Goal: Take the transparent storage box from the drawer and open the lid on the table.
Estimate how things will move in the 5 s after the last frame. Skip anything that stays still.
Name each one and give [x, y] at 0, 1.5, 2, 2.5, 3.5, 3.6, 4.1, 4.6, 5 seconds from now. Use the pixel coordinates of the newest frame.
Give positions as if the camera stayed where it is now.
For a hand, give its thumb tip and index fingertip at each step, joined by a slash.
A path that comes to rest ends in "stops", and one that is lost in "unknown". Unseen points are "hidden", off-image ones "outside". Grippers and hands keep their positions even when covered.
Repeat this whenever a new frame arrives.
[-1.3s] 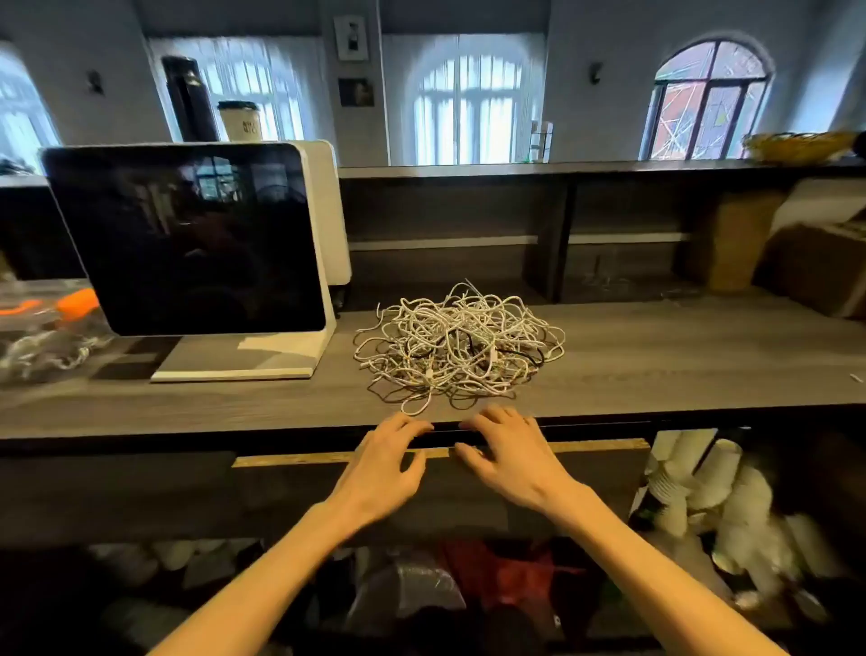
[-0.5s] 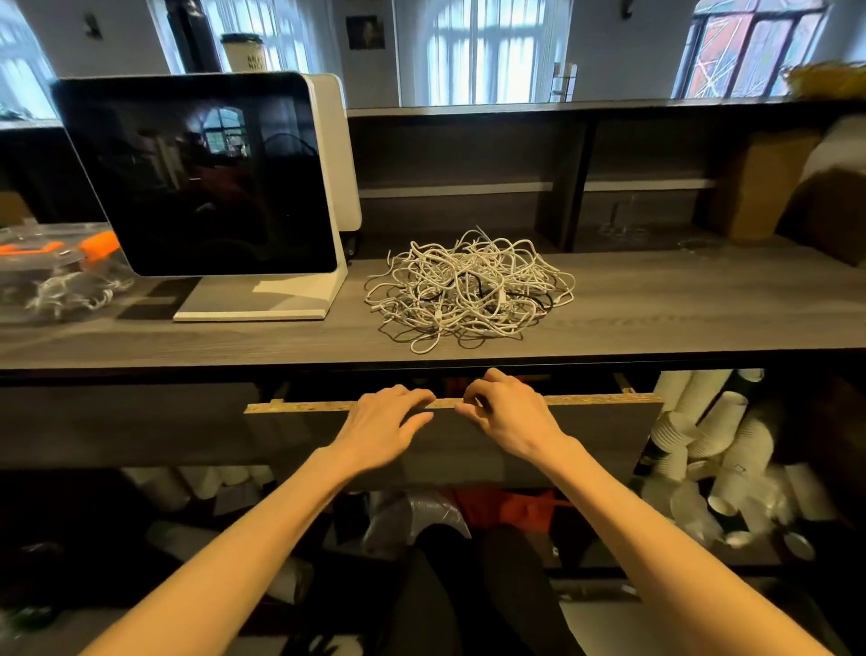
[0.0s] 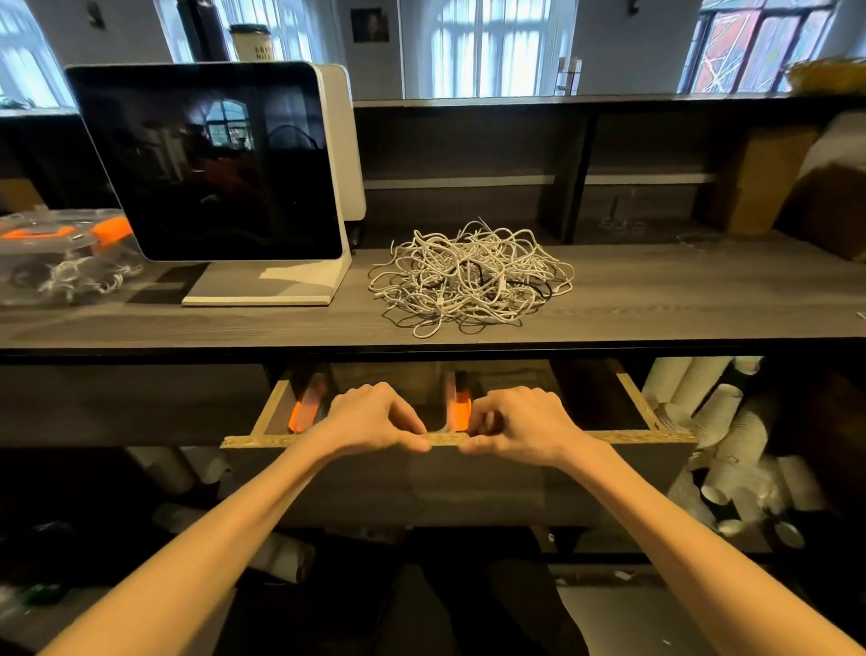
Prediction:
wooden drawer: [457, 467] [586, 390] stops
clear storage box with orange latches: [383, 399] [375, 441] [372, 401] [442, 296] [640, 273] [641, 274] [640, 275] [658, 261] [657, 266]
clear lid with orange handle: hidden [531, 466] [550, 424] [623, 349] [734, 316] [735, 313] [760, 295] stops
left hand: [435, 445]/[428, 432] [405, 392]/[406, 384] [392, 333]/[396, 320] [434, 220]/[430, 221] [597, 231]/[590, 240] [600, 232]/[591, 244] [597, 245]/[598, 239] [610, 220]/[590, 202] [551, 208]/[550, 187]
right hand: [454, 444]/[473, 428] [515, 450]/[552, 440] [562, 391]/[564, 395] [624, 304]/[626, 320] [734, 288]/[753, 290] [712, 288]/[723, 282] [718, 293]/[731, 293] [732, 206]/[719, 217] [597, 198]/[590, 201]

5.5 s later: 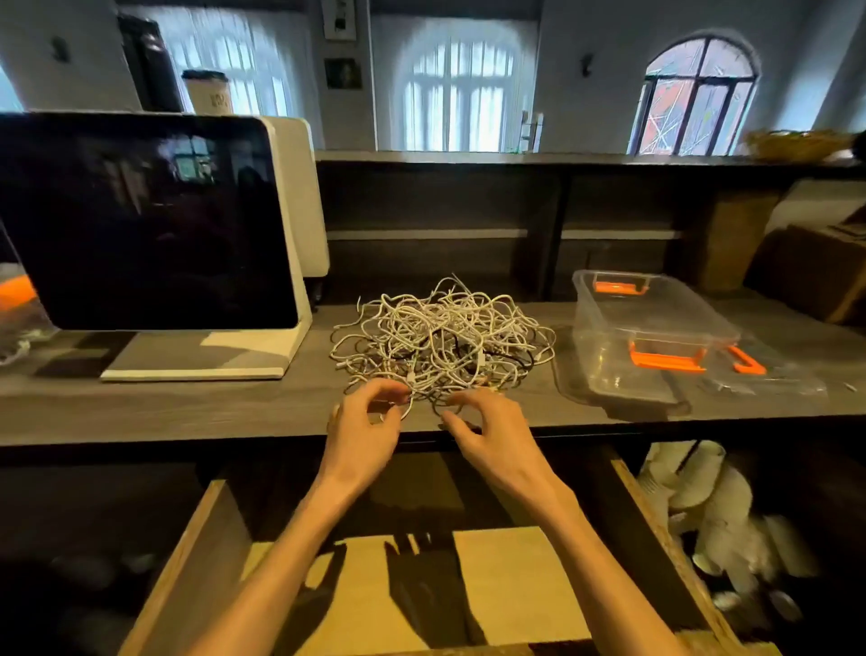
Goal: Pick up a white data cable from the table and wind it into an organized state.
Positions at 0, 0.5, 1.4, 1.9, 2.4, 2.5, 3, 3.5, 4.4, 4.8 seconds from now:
wooden drawer: [433, 575] [433, 575] [414, 567] [409, 506] [409, 475] stops
white data cable: hidden hidden hidden hidden hidden hidden [409, 383] [394, 307] [415, 312] [392, 281]
left hand: [395, 405]/[410, 387] [390, 550]/[405, 521] [375, 464]/[376, 442] [375, 423]/[380, 411] [378, 417]/[384, 412] [378, 395]/[384, 391] [400, 387]/[406, 382] [382, 340]/[389, 319] [432, 323]/[432, 334] [406, 252]/[415, 289]
right hand: [443, 409]/[443, 398] [427, 544]/[429, 517] [444, 472]/[454, 448] [441, 427]/[448, 427] [444, 418]/[448, 420] [447, 394]/[452, 395] [411, 382]/[396, 364] [408, 293]/[401, 290] [481, 334]/[478, 337] [400, 309]/[401, 307]

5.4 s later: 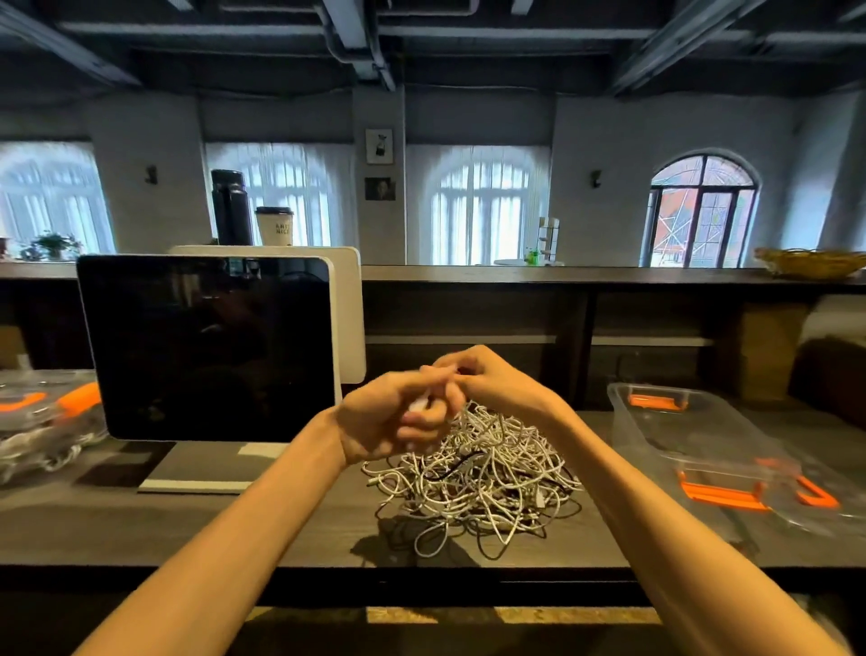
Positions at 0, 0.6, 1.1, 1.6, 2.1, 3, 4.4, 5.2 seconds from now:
white data cable: [422, 402] [410, 385] [422, 391] [395, 376] [429, 362] [468, 367] [406, 347] [392, 343]
left hand: [454, 366]/[467, 405] [414, 343]/[429, 345] [436, 351]/[428, 386] [407, 345]/[425, 361] [434, 317]/[433, 337] [461, 377]/[453, 408] [406, 310]/[433, 316] [386, 302]/[389, 317]
right hand: [425, 374]/[420, 391] [439, 388]/[444, 411] [428, 340]/[423, 359] [426, 397]/[427, 410] [449, 360]/[441, 392] [495, 313]/[483, 343] [407, 387]/[399, 414] [400, 326]/[397, 354]

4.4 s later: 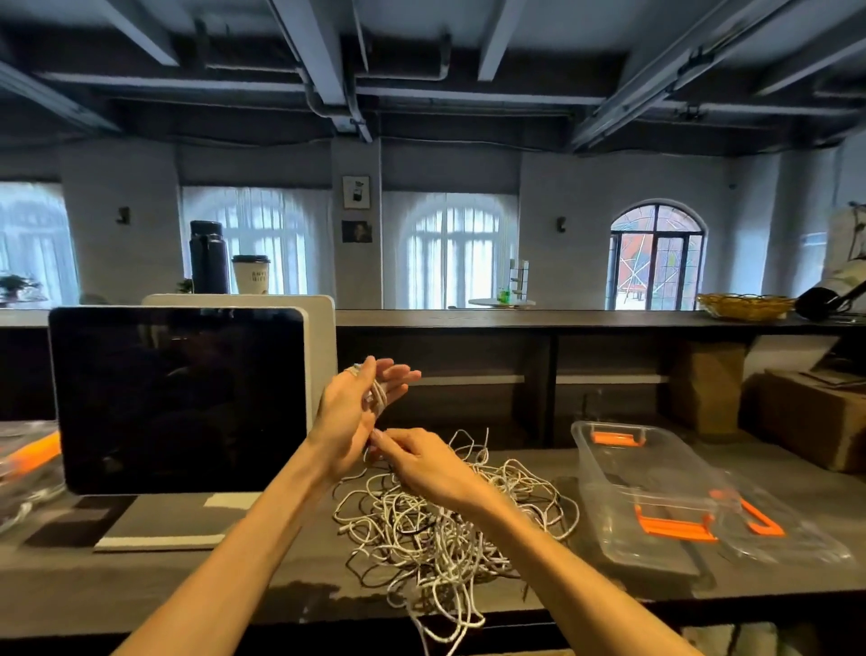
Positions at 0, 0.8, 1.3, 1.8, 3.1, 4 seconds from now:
white data cable: [375, 395] [361, 392] [357, 395] [379, 420] [386, 451] [403, 444]
left hand: [375, 360]/[400, 365] [356, 353]/[358, 369] [372, 379]/[381, 415] [409, 418]/[417, 433] [411, 468]/[424, 444] [422, 478]/[423, 467]
right hand: [375, 434]/[368, 461] [369, 375]/[367, 401] [363, 393]/[366, 397] [387, 407]/[389, 400] [379, 420]/[389, 426] [390, 424]/[401, 444]

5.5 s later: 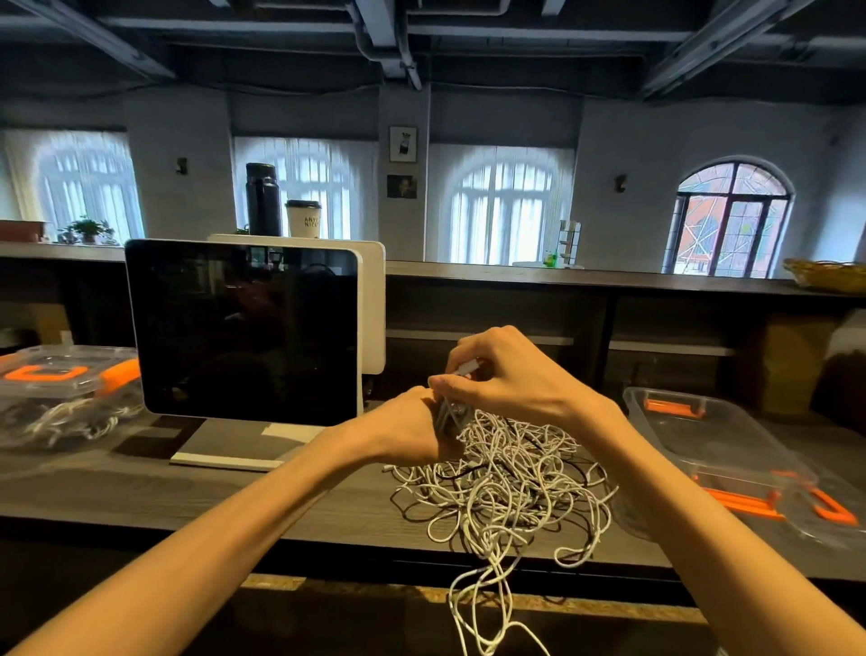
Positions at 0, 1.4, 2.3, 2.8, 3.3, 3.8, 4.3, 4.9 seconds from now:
white data cable: [452, 406] [419, 355] [458, 369] [460, 384] [462, 365] [465, 356] [472, 373] [479, 387]
left hand: [462, 450]/[461, 429] [443, 407]/[420, 393] [464, 411]/[462, 407] [469, 335]/[465, 398] [453, 324]/[466, 384] [446, 331]/[472, 353] [459, 360]/[476, 380] [474, 373]/[491, 350]
right hand: [427, 377]/[447, 390] [476, 374]/[478, 398] [465, 360]/[459, 378] [470, 381]/[463, 367] [469, 376]/[452, 392] [470, 350]/[459, 388] [462, 376]/[468, 406] [486, 377]/[488, 383]

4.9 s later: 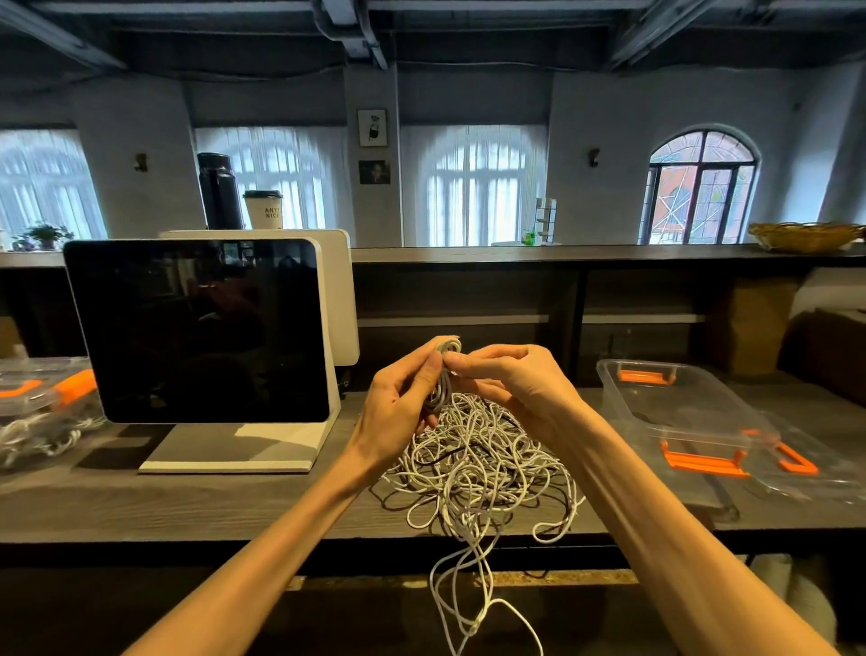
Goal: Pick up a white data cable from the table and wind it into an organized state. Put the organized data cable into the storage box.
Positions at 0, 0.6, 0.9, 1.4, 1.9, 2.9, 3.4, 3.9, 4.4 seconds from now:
white data cable: [442, 372] [448, 365] [465, 393] [516, 395] [583, 376] [646, 449] [668, 472] stops
white data cable: [476, 598] [476, 598] [476, 598] [476, 598] [476, 598] [476, 598] [476, 598] [498, 624] outside
left hand: [438, 357]/[454, 333] [445, 359]/[454, 317] [466, 382]/[494, 353] [521, 390]/[526, 355] [575, 381]/[589, 394] [599, 394]/[606, 385] [591, 389]/[601, 382] [487, 530]/[502, 524] [465, 507]/[480, 503]
right hand: [450, 361]/[454, 367] [452, 361]/[443, 345] [481, 385]/[471, 378] [518, 375]/[511, 389] [582, 367]/[570, 376] [640, 432]/[641, 429] [607, 369]/[614, 375] [543, 637]/[516, 628] outside

